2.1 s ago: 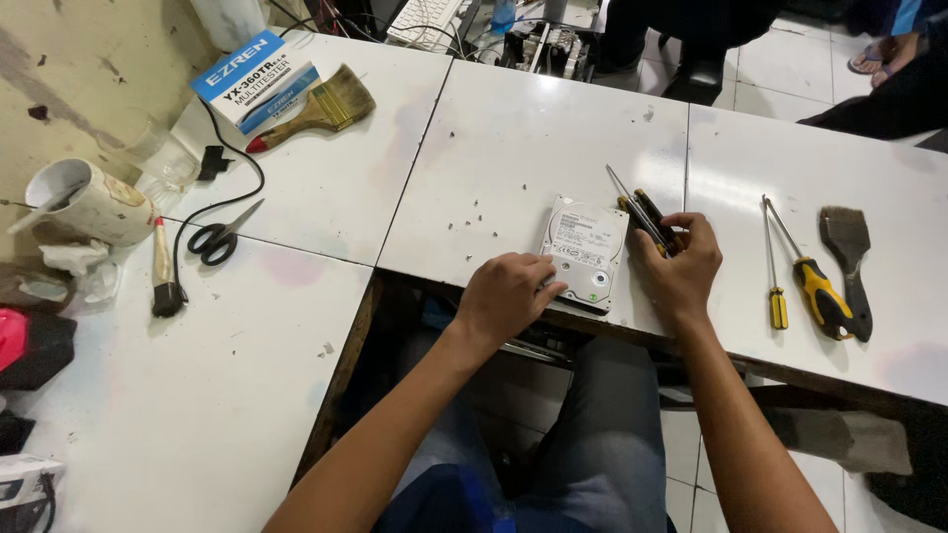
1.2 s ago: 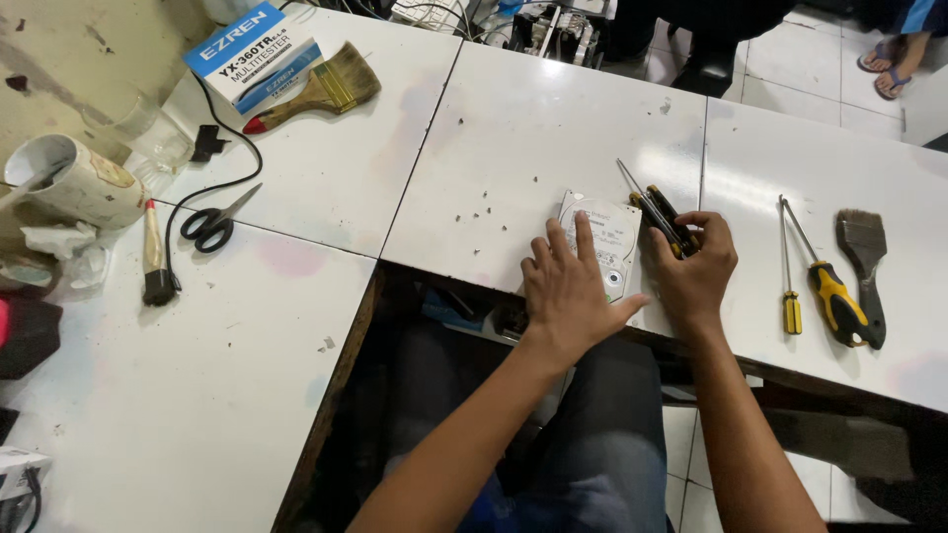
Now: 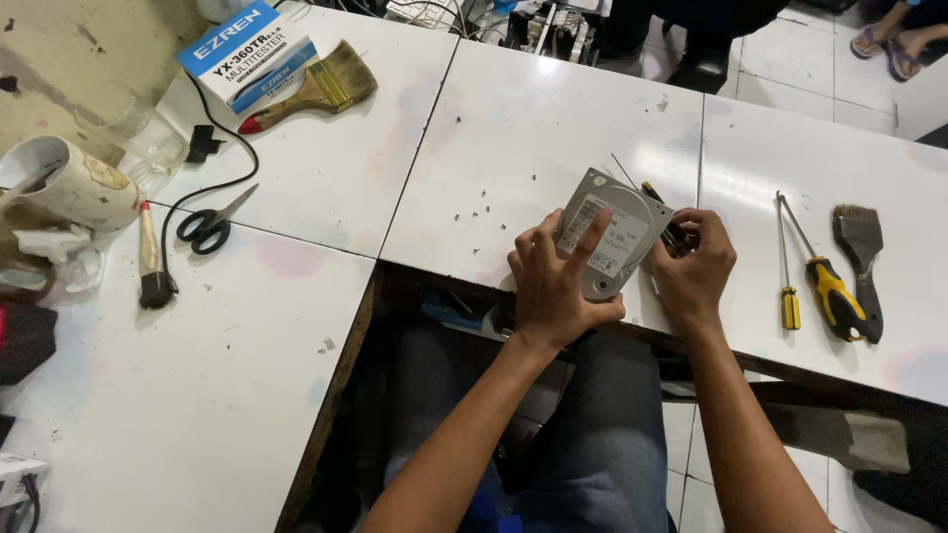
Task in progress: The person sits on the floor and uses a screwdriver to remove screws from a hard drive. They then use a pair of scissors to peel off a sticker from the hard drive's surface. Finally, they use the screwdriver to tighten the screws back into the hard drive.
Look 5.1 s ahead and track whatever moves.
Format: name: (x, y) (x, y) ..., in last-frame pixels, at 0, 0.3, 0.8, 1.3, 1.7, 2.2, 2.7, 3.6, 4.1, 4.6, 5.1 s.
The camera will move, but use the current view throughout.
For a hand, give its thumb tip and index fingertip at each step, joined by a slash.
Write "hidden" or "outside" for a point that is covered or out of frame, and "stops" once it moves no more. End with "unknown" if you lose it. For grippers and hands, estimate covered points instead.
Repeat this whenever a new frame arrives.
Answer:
silver hard drive: (607, 234) (601, 231) (598, 230) (588, 243) (581, 248) (578, 246) (580, 245) (586, 246) stops
left hand: (615, 300)/(607, 211) (616, 295)/(608, 221) (614, 291)/(579, 201) (615, 298)/(553, 200) (598, 317)/(523, 221) (598, 312)/(526, 226) (595, 315)/(528, 229) (592, 309)/(529, 228) (593, 313)/(530, 228) (587, 310)/(531, 227) (589, 317)/(533, 229)
right hand: (654, 230)/(675, 219) (651, 229)/(676, 219) (647, 231)/(673, 220) (646, 231)/(673, 222) (630, 226)/(641, 217) (554, 260)/(563, 269) (551, 260)/(554, 269) (556, 266)/(546, 260) (548, 261)/(544, 260) (546, 276)/(543, 277) (553, 268)/(545, 259)

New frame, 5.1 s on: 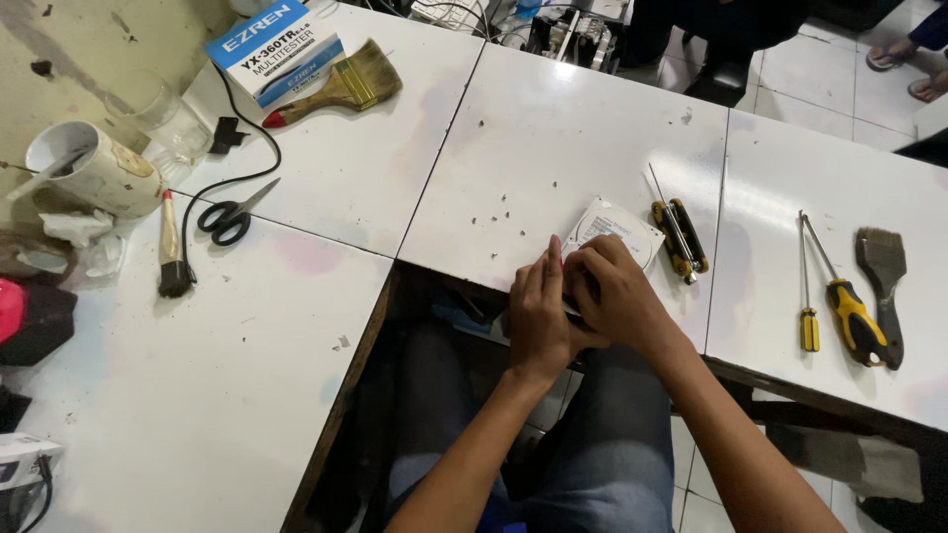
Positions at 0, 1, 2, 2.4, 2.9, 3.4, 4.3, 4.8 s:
left hand: (607, 328)/(556, 237) (577, 289)/(558, 240) (588, 290)/(559, 239) (585, 288)/(559, 238) (577, 287)/(558, 239) (607, 320)/(558, 238) (618, 324)/(559, 238) (602, 311)/(555, 240)

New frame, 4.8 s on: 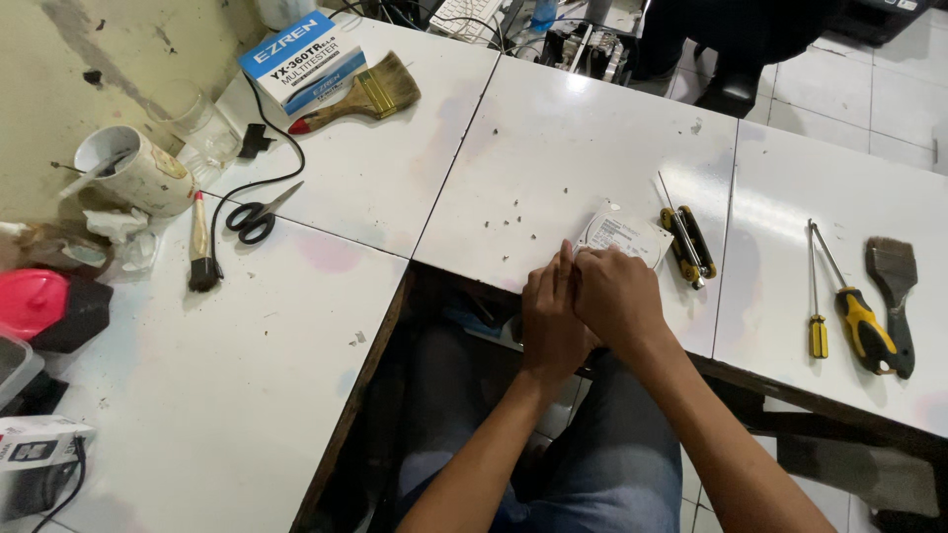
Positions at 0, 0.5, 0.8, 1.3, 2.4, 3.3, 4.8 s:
small white sticker strip: hidden hidden (593, 264) (593, 245) (592, 243) hidden hidden
left hand: (611, 314)/(566, 243) (614, 313)/(566, 243) (624, 328)/(567, 242) (577, 296)/(579, 262) (569, 291)/(577, 265) (574, 251)/(580, 250) (584, 260)/(586, 258)
right hand: (585, 272)/(584, 271) (589, 274)/(591, 268) (600, 268)/(600, 265) (599, 254)/(599, 252) stops

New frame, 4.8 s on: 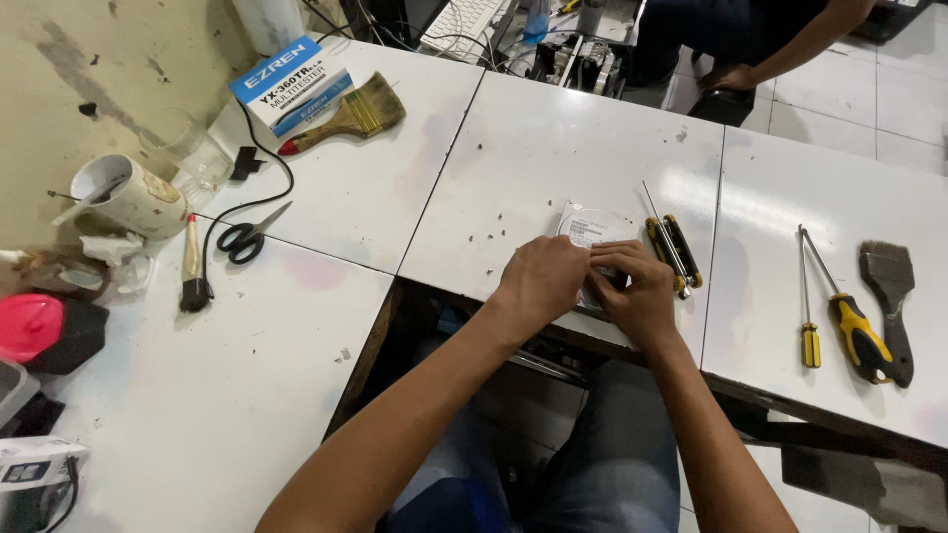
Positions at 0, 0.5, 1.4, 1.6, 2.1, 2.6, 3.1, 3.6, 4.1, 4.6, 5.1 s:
left hand: (567, 274)/(569, 272) (559, 282)/(552, 282) (556, 274)/(567, 275) (558, 281)/(565, 280) (560, 280)/(560, 280) (552, 288)/(554, 287) (549, 289)/(554, 284) (548, 287)/(558, 284) (552, 289)/(553, 285) (553, 290)/(548, 292) (557, 269)/(555, 279)

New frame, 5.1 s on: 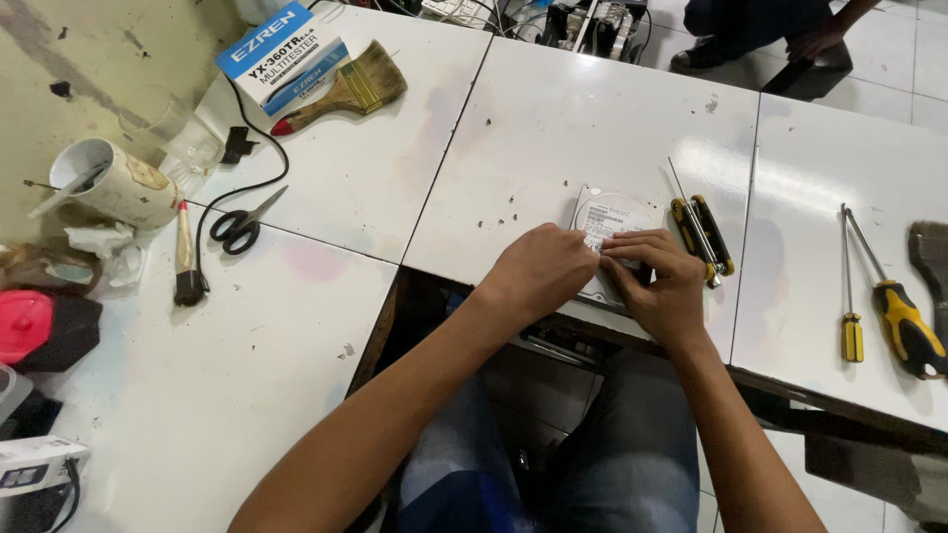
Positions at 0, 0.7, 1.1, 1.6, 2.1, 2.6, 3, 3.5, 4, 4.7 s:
silver hard drive: (615, 246) (605, 248) (595, 246) (583, 262) (535, 260) (536, 302) (536, 302) (536, 302) (536, 302) (564, 250)
black-handled scissors: (244, 224) (244, 224) (244, 224) (244, 224) (244, 224) (244, 224) (292, 231) (286, 251) (493, 232) (564, 295)
small white sticker strip: (597, 246) (597, 249) (597, 251) (597, 253) (546, 250) (376, 248) hidden hidden hidden hidden
left hand: (575, 255)/(573, 266) (585, 256)/(587, 265) (568, 265)/(572, 274) (569, 268)/(572, 276) (533, 280)/(545, 266) (353, 256)/(355, 240) (337, 254)/(322, 219) (337, 262)/(294, 223) (521, 262)/(524, 253) (582, 245)/(590, 231)
right hand: (599, 255)/(604, 254) (601, 258)/(605, 256) (597, 259)/(602, 256) (595, 259)/(600, 257) (554, 251)/(561, 244) (375, 252)/(370, 242) (362, 250)/(359, 238) (300, 234)/(337, 199) (537, 196)/(528, 196) (576, 279)/(595, 296)

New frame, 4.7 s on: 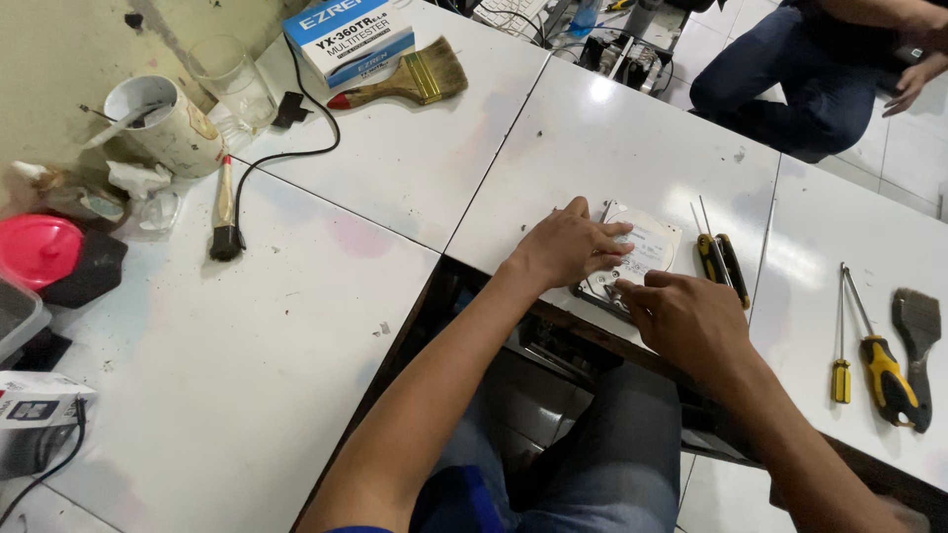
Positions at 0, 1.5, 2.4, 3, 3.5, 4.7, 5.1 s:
black-handled scissors: (634, 301) (641, 285) (633, 280) (657, 287) (672, 281) (667, 305) (662, 304)
left hand: (620, 261)/(626, 250) (619, 248)/(632, 244) (602, 259)/(632, 238) (609, 270)/(639, 238) (619, 257)/(635, 238) stops
right hand: (622, 291)/(632, 310) (627, 287)/(641, 311) (628, 295)/(617, 281) (661, 313)/(645, 298) (675, 304)/(645, 279) (655, 326)/(630, 301) (650, 320)/(629, 302)

